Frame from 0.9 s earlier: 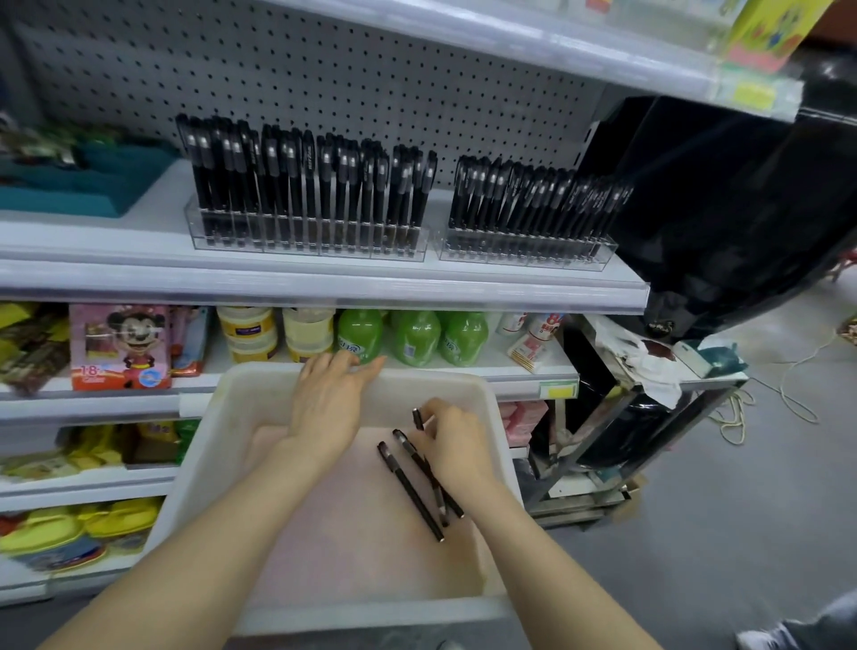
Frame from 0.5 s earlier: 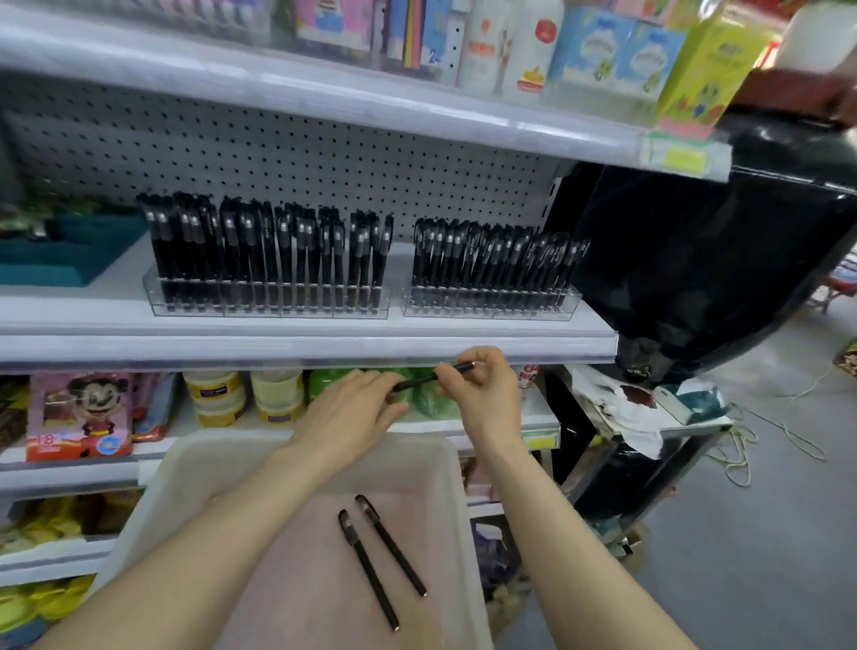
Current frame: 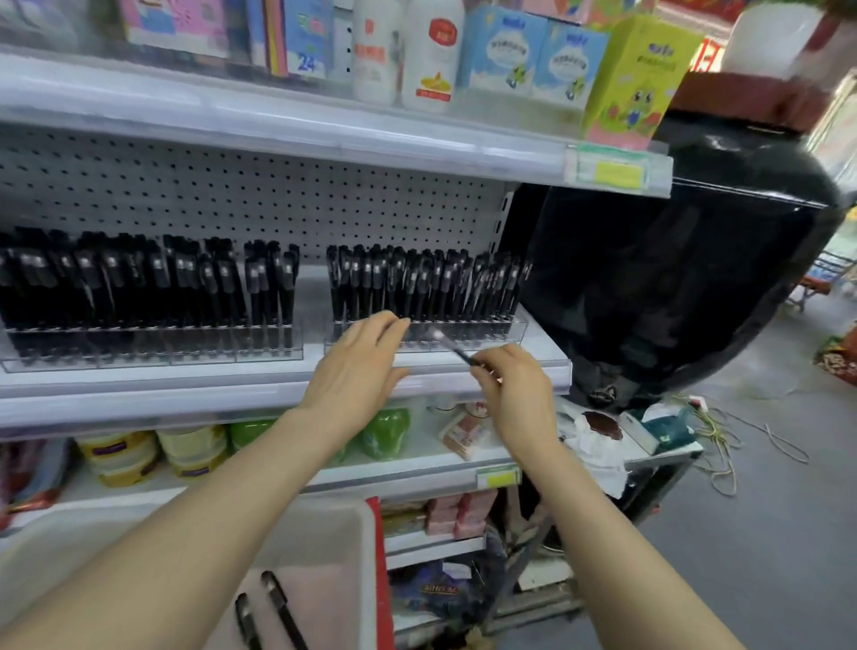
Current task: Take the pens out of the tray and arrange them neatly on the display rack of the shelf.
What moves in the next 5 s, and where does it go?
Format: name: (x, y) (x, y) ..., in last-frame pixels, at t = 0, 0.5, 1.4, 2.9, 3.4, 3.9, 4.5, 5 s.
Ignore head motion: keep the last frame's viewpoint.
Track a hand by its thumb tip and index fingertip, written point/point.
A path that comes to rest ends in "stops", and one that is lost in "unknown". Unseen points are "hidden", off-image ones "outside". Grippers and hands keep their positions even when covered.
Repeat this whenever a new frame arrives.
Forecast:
black capped pen: (466, 357) (529, 275) (520, 290) hidden hidden hidden hidden hidden
black capped pen: (285, 615) (285, 615) (285, 615) (296, 631) (324, 505) (495, 367) (519, 289) hidden
left hand: (405, 365)/(402, 312) (384, 356)/(395, 319) (383, 353)/(394, 319) (164, 565)/(192, 498) (244, 472)/(247, 461) (412, 359)/(423, 318) (404, 355)/(416, 322) (405, 356)/(419, 323)
right hand: (477, 368)/(474, 362) (523, 280)/(521, 285) (500, 307)/(504, 307) (277, 606)/(291, 617) (321, 478)/(320, 473) (504, 347)/(502, 344) (521, 285)/(520, 286) (516, 308)/(519, 301)

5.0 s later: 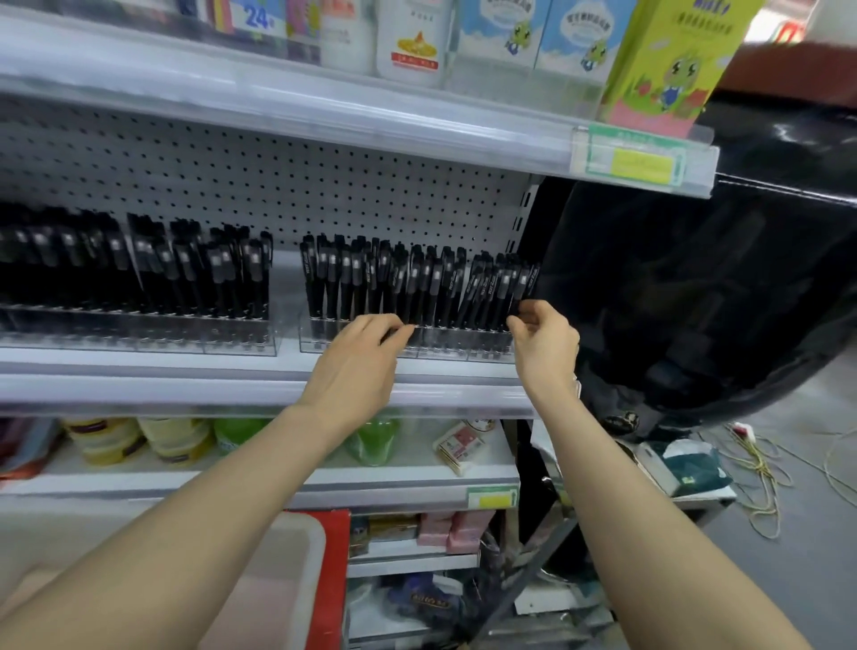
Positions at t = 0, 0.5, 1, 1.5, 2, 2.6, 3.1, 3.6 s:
black capped pen: outside outside outside (203, 587) (420, 427) (560, 283) (529, 294) hidden
left hand: (383, 362)/(403, 326) (210, 457)/(226, 425) (109, 564)/(142, 502) (145, 513)/(146, 503) (360, 389)/(369, 348) (403, 358)/(415, 324) (392, 359)/(414, 323) (389, 362)/(415, 321)
right hand: (517, 318)/(522, 310) (349, 419)/(349, 402) outside (214, 554)/(213, 563) (427, 404)/(432, 406) (569, 272)/(569, 270) (529, 302)/(529, 300) (525, 311)/(528, 306)

